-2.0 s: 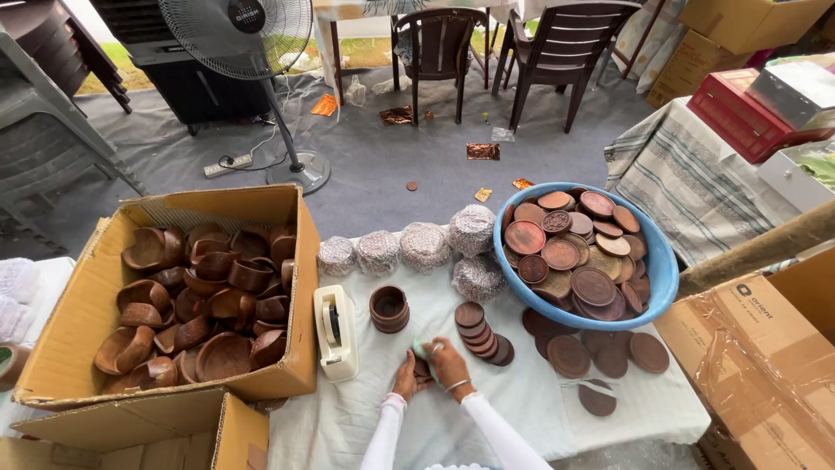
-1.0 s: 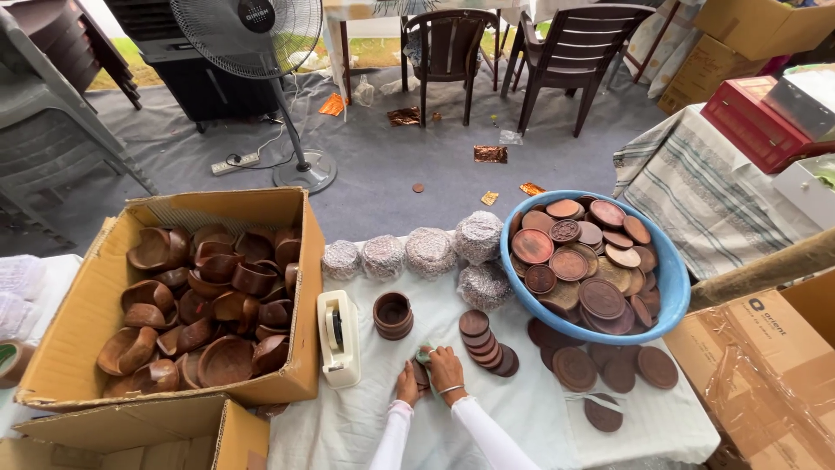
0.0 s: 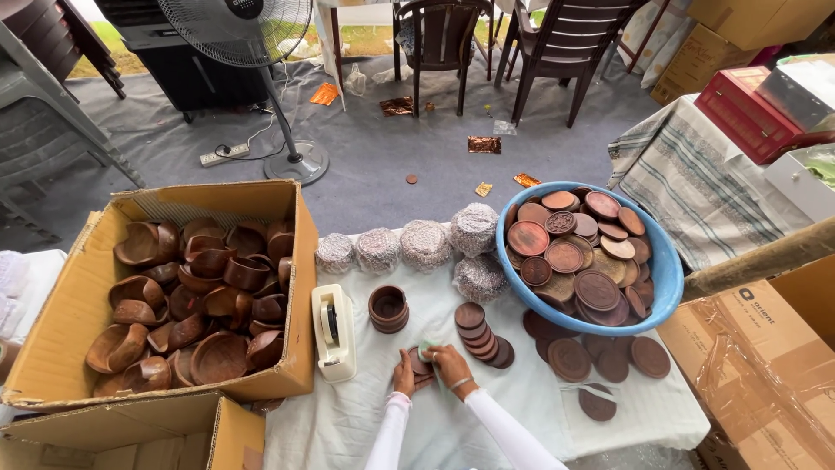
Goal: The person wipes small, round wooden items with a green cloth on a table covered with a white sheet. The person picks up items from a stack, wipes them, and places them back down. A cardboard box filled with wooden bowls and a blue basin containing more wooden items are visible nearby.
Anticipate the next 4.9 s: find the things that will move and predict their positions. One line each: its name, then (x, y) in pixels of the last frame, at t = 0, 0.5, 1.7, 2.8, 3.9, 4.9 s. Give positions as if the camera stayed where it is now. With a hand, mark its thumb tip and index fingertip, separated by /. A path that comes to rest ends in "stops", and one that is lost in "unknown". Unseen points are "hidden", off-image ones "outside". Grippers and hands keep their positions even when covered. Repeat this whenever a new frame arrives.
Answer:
green cloth: (427, 350) (426, 353) (428, 347) (408, 344) (416, 351) (413, 352)
right hand: (435, 360)/(421, 349) (436, 367)/(423, 353) (435, 364)/(425, 347) (414, 361)/(410, 341) (427, 358)/(414, 349) (420, 380)/(407, 355)

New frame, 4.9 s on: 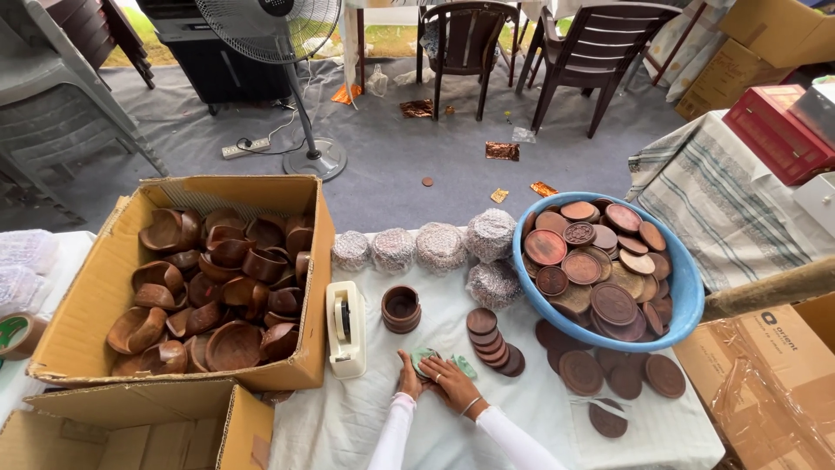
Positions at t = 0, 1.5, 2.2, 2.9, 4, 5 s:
green cloth: (424, 358) (420, 355) (429, 342) (416, 349) (435, 418) (442, 406)
round wooden coaster: (424, 371) (433, 362) (423, 367) (434, 359) (426, 376) (404, 324)
left hand: (396, 349)/(425, 354) (405, 346)/(423, 346) (401, 344)/(430, 360) (402, 346)/(411, 342) (431, 366)/(435, 360) (403, 328)/(404, 320)
right hand: (429, 387)/(418, 361) (420, 384)/(410, 361) (420, 365)/(417, 342) (414, 381)/(405, 357) (430, 375)/(434, 352) (440, 381)/(445, 375)

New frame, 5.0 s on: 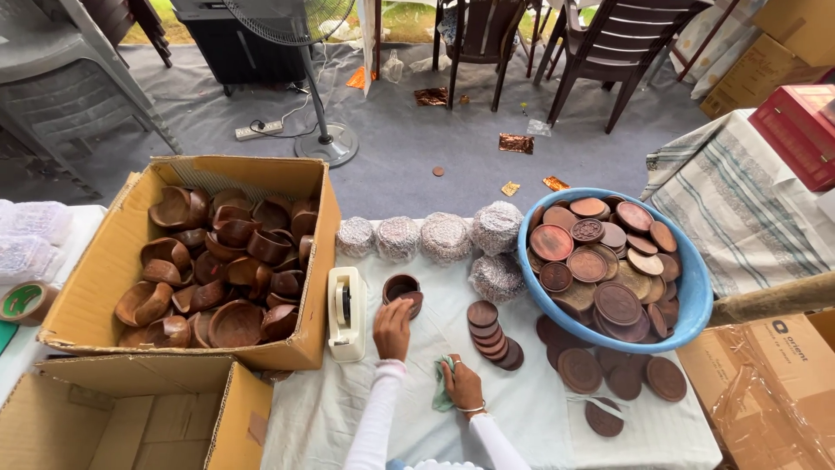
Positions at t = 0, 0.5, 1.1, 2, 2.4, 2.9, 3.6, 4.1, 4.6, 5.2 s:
green cloth: (442, 386) (441, 387) (438, 400) (454, 377) (429, 341) (424, 345) (419, 345) (416, 347) (417, 341) (436, 353)
round wooden coaster: (410, 304) (395, 295) stops
round wooden coaster: (481, 313) (481, 313) (482, 311) (429, 339) (422, 351) (419, 347) (415, 350) (414, 353) (415, 349) (422, 347)
left hand: (408, 309)/(409, 301) (395, 313)/(404, 300) (470, 332)/(481, 304) (414, 333)/(421, 336) (417, 345)/(424, 348) (414, 347)/(420, 342) (426, 359)/(422, 341) (423, 358)/(416, 339) (424, 356)/(417, 340) (418, 349)/(415, 334)
right hand: (442, 362)/(447, 357) (441, 364)/(446, 358) (441, 372)/(446, 366) (463, 353)/(455, 345) (430, 345)/(431, 333) (428, 348)/(424, 337) (420, 350)/(413, 342) (424, 348)/(414, 338) (420, 351)/(411, 340) (433, 358)/(432, 349)

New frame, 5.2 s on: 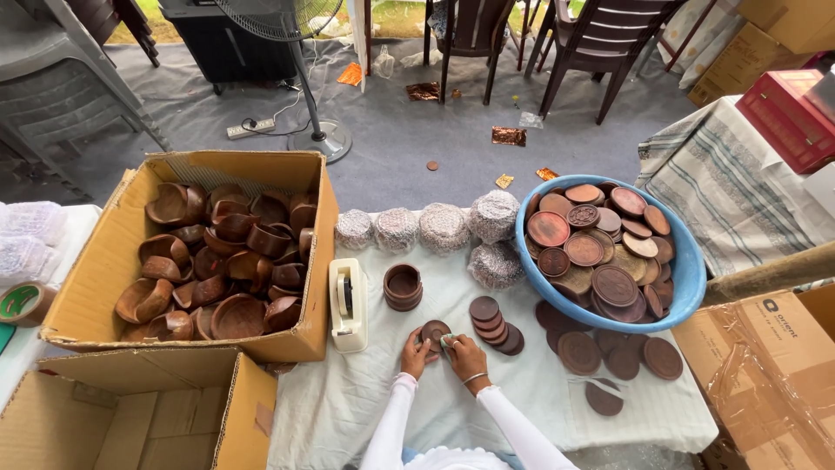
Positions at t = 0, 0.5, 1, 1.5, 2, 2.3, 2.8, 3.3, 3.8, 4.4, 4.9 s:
green cloth: (447, 341) (437, 328) (451, 340) (439, 330) (440, 342) (434, 326) (459, 339) (439, 332) stops
right hand: (445, 346)/(443, 336) (435, 330)/(431, 323) (449, 342)/(448, 336) (439, 330)/(433, 323) (441, 348)/(437, 340) (429, 335)/(426, 328) (457, 344)/(452, 335) (444, 339)/(435, 330) (452, 335)/(447, 327) stops

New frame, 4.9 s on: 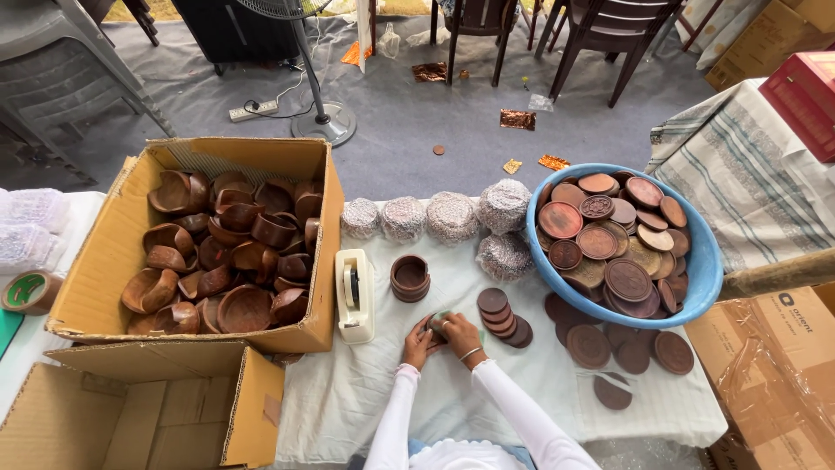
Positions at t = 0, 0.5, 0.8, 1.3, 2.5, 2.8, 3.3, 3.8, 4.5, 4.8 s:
right hand: (446, 325)/(438, 317) (435, 327)/(429, 319) (434, 332)/(427, 323) (440, 323)/(432, 314) (436, 321)/(428, 313) (447, 341)/(432, 329) (452, 328)/(446, 319) (444, 346)/(431, 332) (446, 315)/(442, 310) (435, 334)/(424, 319)

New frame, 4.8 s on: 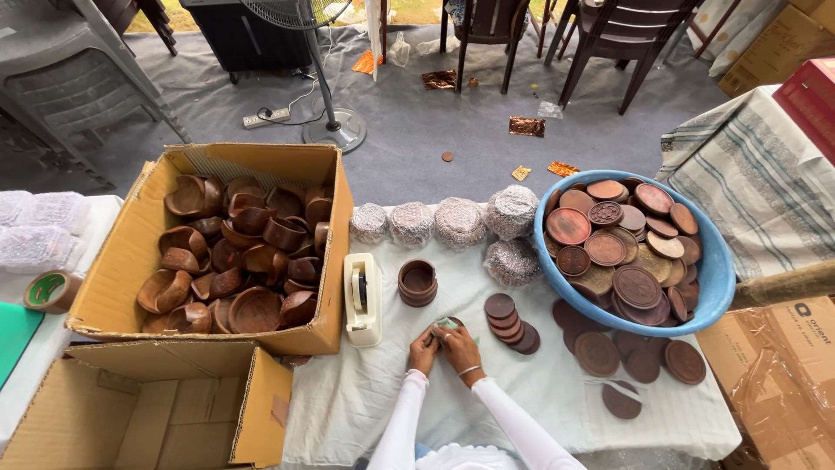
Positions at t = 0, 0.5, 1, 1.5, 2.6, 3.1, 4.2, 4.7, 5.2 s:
left hand: (438, 330)/(437, 318) (438, 332)/(438, 318) (431, 327)/(438, 319) (439, 332)/(439, 320) (440, 332)/(439, 320) (439, 330)/(439, 318) (448, 345)/(438, 318) stops
right hand: (445, 339)/(434, 324) (464, 334)/(457, 323) (454, 349)/(440, 333) (454, 330)/(445, 317) (454, 329)/(450, 321) (446, 337)/(442, 329) (448, 338)/(438, 327) (446, 340)/(435, 330) (463, 331)/(458, 321)

